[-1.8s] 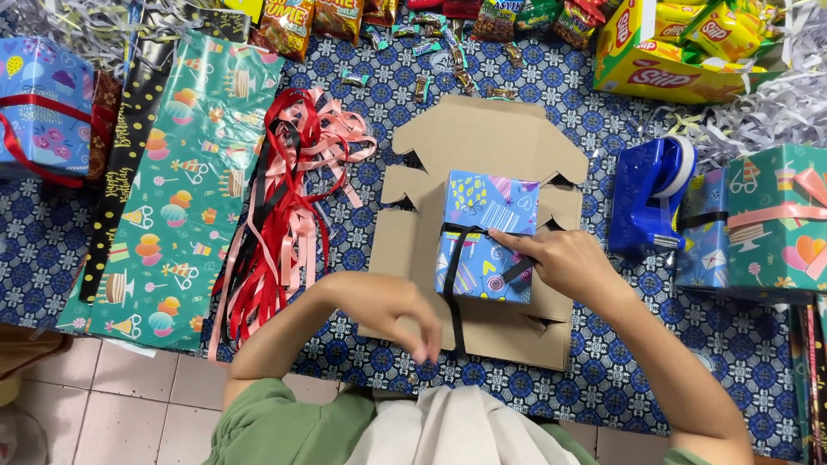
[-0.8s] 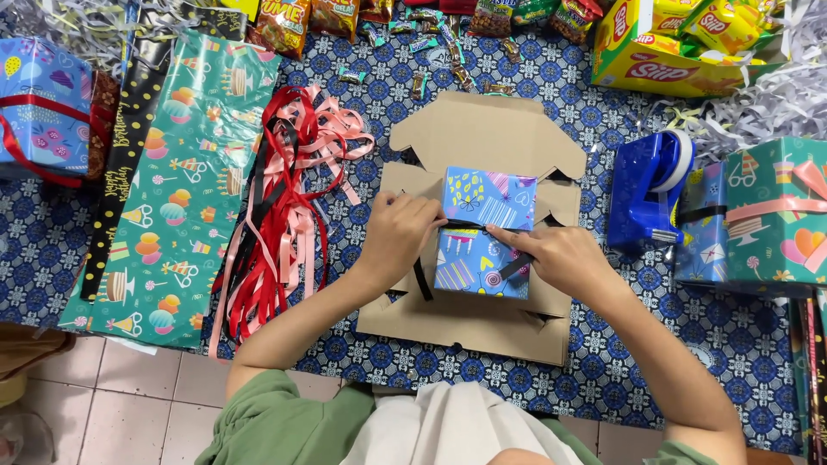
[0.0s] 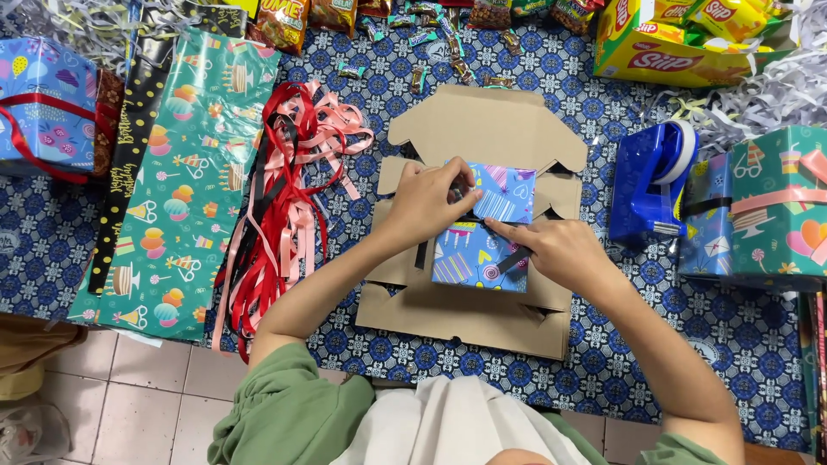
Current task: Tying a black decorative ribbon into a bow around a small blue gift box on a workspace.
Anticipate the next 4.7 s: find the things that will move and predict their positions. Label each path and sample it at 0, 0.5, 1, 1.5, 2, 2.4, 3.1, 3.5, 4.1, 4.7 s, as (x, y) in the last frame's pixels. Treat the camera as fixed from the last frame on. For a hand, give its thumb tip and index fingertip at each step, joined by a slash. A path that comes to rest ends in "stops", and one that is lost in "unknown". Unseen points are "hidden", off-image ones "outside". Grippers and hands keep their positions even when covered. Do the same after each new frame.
left hand: (477, 195)/(469, 185) (464, 210)/(463, 205) (487, 203)/(491, 195) (460, 228)/(453, 212) (453, 245)/(450, 237) (427, 353)/(420, 349) (455, 214)/(449, 213) (461, 217)/(460, 222) (445, 216)/(441, 216) (489, 250)/(482, 243)

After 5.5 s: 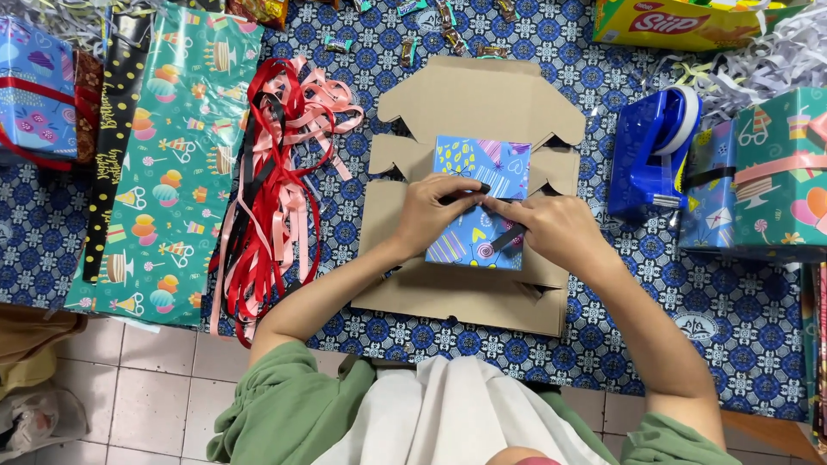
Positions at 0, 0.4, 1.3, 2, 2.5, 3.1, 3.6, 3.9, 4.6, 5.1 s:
black decorative ribbon: (482, 194) (486, 201) (483, 202) (480, 203) (468, 189) (463, 182) (459, 178) (465, 171) (470, 166) (475, 163)
small blue patterned gift box: (478, 203) (478, 203) (478, 203) (478, 203) (478, 203) (471, 194) (474, 188) (475, 188) (479, 187) (482, 181)
left hand: (477, 198)/(482, 189) (478, 196)/(480, 184) (476, 198)/(476, 180) (472, 194)/(476, 180) (468, 191)/(469, 172) (460, 175)/(465, 170) (465, 161)/(467, 155) (477, 149)/(477, 145) (473, 161)/(473, 160) (477, 158)/(482, 156)
right hand: (517, 208)/(486, 203) (538, 195)/(516, 175) (575, 192)/(574, 193) (499, 229)/(502, 222) (470, 207)/(483, 216) (464, 201)/(474, 203) (462, 186)/(474, 194) (463, 201)/(474, 200) (472, 173)/(484, 187) (482, 165)/(487, 170)

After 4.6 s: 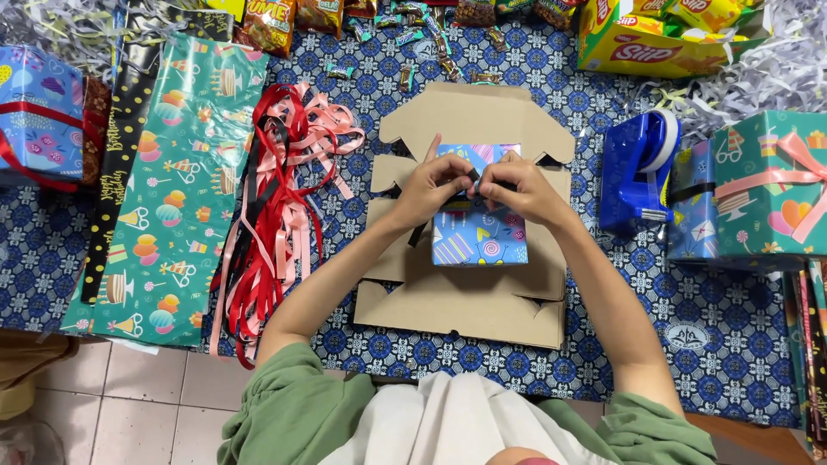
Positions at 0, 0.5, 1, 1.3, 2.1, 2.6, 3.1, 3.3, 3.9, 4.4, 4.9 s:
left hand: (474, 179)/(474, 178) (477, 177)/(481, 174) (468, 168)/(482, 158) (474, 170)/(485, 155) (474, 170)/(480, 165) (474, 172)/(480, 168) (474, 174)/(480, 172) (477, 185)/(477, 176) (475, 169)/(473, 176) (483, 173)/(476, 171) (487, 186)/(485, 178)
right hand: (475, 190)/(485, 203) (483, 183)/(488, 187) (487, 177)/(479, 165) (487, 180)/(488, 161) (486, 181)/(498, 158) (480, 186)/(484, 156) (477, 180)/(486, 171) (478, 178)/(489, 175) (482, 181)/(490, 177) (481, 186)/(489, 181) (488, 180)/(497, 176)

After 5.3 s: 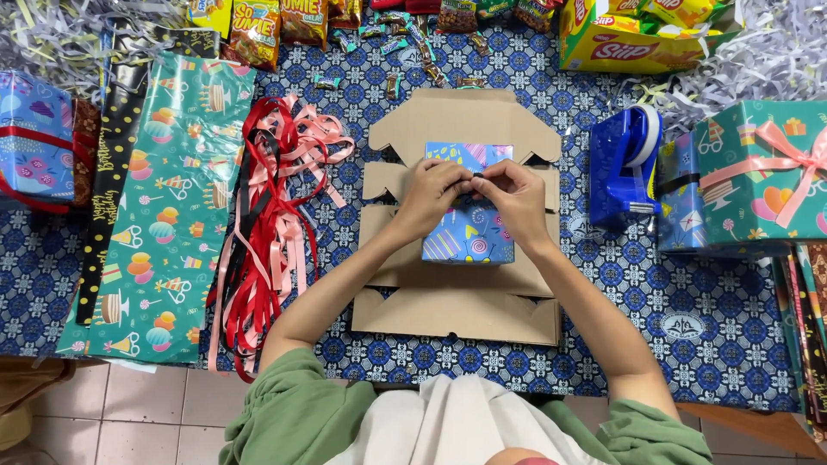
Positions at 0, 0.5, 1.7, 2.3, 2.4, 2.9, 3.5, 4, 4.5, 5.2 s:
left hand: (471, 181)/(474, 185) (463, 201)/(463, 193) (461, 170)/(461, 172) (439, 166)/(434, 171) (437, 166)/(434, 173) (437, 177)/(431, 180) (433, 181)/(427, 184) (435, 185)/(429, 188) (439, 190)/(435, 189) (432, 189)/(430, 188)
right hand: (473, 181)/(479, 177) (471, 180)/(476, 180) (486, 178)/(494, 178) (503, 181)/(509, 182) (504, 182)/(509, 183) (512, 182)/(512, 189) (501, 192)/(499, 185) (507, 194)/(510, 188) (520, 200)/(513, 191) (504, 191)/(511, 190)

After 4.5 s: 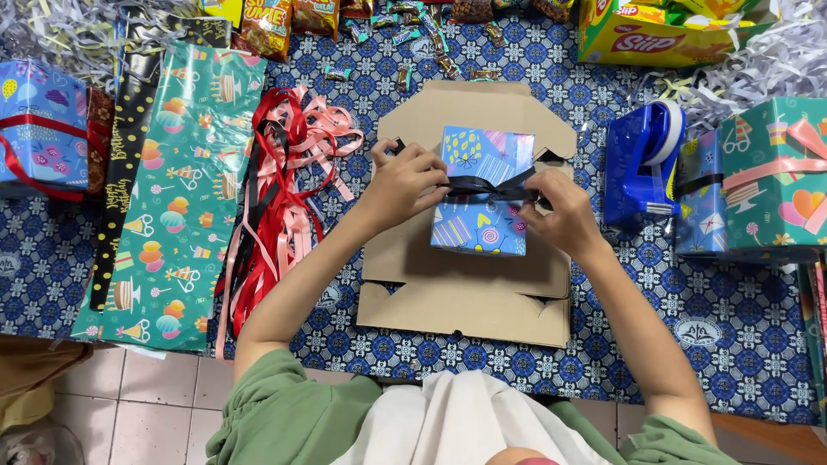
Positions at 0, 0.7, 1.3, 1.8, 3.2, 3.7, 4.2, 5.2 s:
left hand: (446, 186)/(442, 185) (439, 184)/(437, 183) (441, 184)/(438, 180) (442, 183)/(437, 178) (438, 182)/(434, 182) (437, 183)/(431, 183) (422, 169)/(432, 160) (488, 183)/(485, 176)
right hand: (529, 198)/(522, 189) (514, 189)/(520, 187) (528, 186)/(527, 184) (523, 188)/(523, 186) (535, 183)/(530, 179) (541, 188)/(534, 177) (543, 156)/(535, 157) (518, 165)/(518, 162)

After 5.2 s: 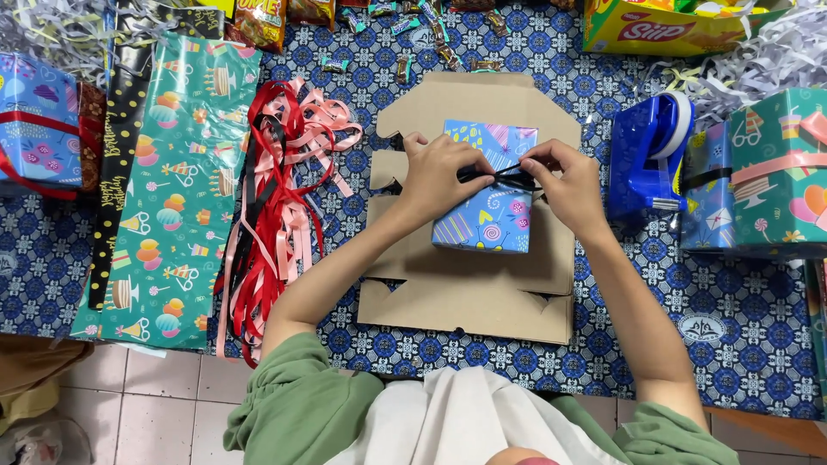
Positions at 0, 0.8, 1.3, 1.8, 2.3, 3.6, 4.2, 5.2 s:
black decorative ribbon: (498, 176) (493, 181) (479, 194) (483, 196) (481, 194) (476, 190) (486, 187) (494, 180)
left hand: (491, 179)/(488, 172) (443, 173)/(441, 170) (470, 205)/(466, 190) (469, 204)/(454, 206) (474, 187)/(468, 185) (454, 190)/(446, 191) (470, 218)/(465, 205) (494, 180)/(489, 171)
right hand: (521, 160)/(522, 158) (554, 152)/(546, 152) (498, 196)/(487, 193) (478, 207)/(489, 206) (493, 200)/(484, 184) (486, 188)/(486, 188) (528, 195)/(520, 184) (510, 157)/(509, 147)

